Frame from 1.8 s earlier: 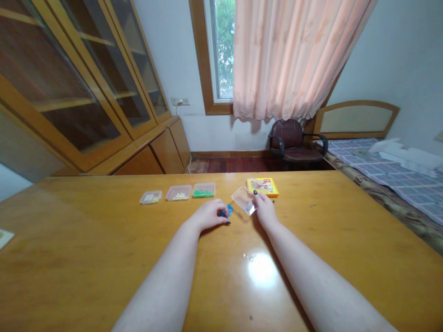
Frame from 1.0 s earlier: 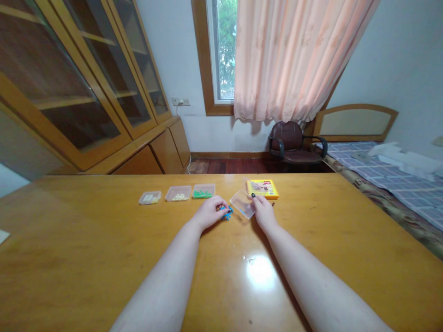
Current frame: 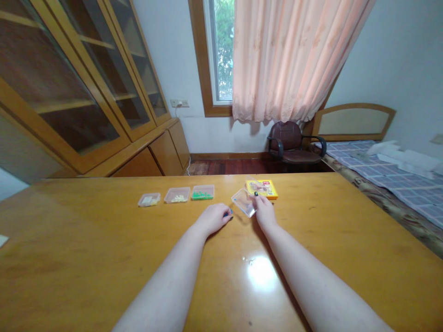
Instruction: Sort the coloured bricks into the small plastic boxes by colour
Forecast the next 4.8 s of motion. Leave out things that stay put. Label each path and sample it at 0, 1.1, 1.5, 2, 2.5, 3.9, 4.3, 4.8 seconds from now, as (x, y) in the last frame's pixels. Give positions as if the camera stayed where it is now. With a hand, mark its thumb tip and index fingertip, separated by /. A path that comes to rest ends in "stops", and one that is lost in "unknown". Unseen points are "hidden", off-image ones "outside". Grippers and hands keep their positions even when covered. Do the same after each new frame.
clear plastic box: (244, 203) (245, 201) (245, 202) (239, 213) (244, 202) stops
left hand: (231, 218)/(230, 218) (231, 214)/(232, 213) (230, 211)/(229, 213) (228, 202)/(229, 203) (222, 202)/(223, 202) (222, 207)/(221, 209) stops
right hand: (256, 195)/(251, 198) (257, 196)/(252, 197) (258, 196)/(252, 197) (248, 200)/(243, 203) (256, 195)/(251, 198) stops

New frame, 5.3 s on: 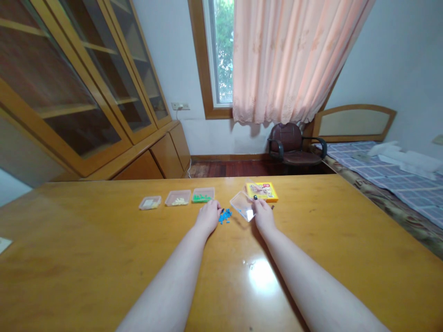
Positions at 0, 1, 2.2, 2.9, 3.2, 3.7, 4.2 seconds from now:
left hand: (221, 210)/(219, 210) (226, 204)/(229, 201) (223, 215)/(221, 214) (216, 203)/(215, 206) (220, 223)/(215, 220) (219, 216)/(217, 214) (218, 214)/(216, 215)

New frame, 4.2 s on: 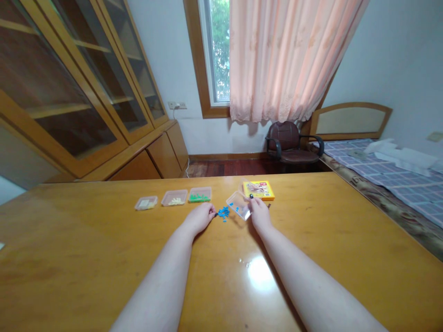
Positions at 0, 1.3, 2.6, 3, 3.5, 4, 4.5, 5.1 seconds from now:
left hand: (215, 213)/(213, 215) (218, 204)/(219, 205) (226, 221)/(225, 218) (224, 219)/(225, 219) (217, 207)/(218, 208) (209, 220)/(201, 225) (218, 218)/(217, 219) (221, 204)/(223, 199)

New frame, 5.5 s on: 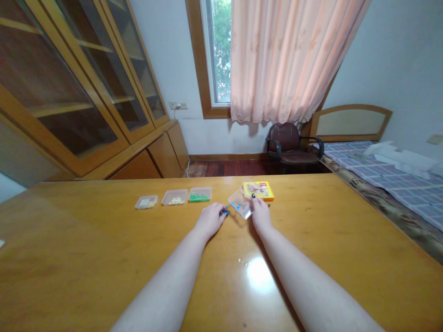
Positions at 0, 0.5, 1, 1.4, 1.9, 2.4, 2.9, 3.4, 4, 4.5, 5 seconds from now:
left hand: (226, 214)/(227, 212) (226, 215)/(227, 212) (225, 216)/(226, 214) (221, 205)/(223, 204) (216, 205)/(218, 202) (220, 211)/(220, 211) (217, 205)/(217, 207) (218, 204)/(220, 201) (217, 212)/(216, 213) (215, 206)/(215, 207) (225, 207)/(227, 205)

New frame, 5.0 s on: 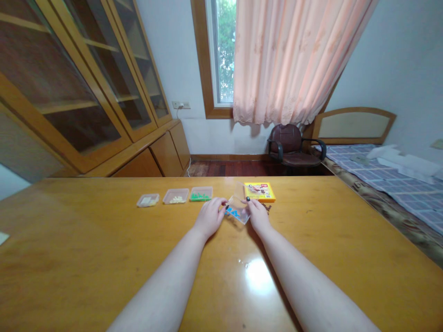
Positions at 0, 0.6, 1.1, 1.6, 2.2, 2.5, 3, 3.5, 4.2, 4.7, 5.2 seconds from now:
left hand: (226, 207)/(228, 205) (223, 212)/(224, 208) (224, 214)/(224, 213) (224, 214)/(224, 213) (224, 214)/(224, 213) (224, 214)/(224, 213) (224, 214)/(223, 212) (223, 214)/(224, 213) (224, 214)/(225, 213) (215, 201)/(217, 200) (232, 212)/(235, 209)

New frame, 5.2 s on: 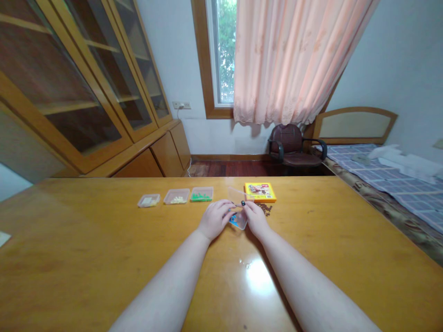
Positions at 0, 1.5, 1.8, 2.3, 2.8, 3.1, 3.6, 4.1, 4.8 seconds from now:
clear plastic box: (238, 218) (242, 206) stops
left hand: (232, 212)/(235, 209) (229, 218)/(230, 217) (227, 216)/(229, 215) (218, 205)/(220, 204) (230, 210)/(231, 205) (220, 203)/(220, 203) (228, 217)/(230, 214) (226, 213)/(225, 211) (222, 205)/(226, 199)
right hand: (243, 205)/(238, 207) (253, 199)/(248, 201) stops

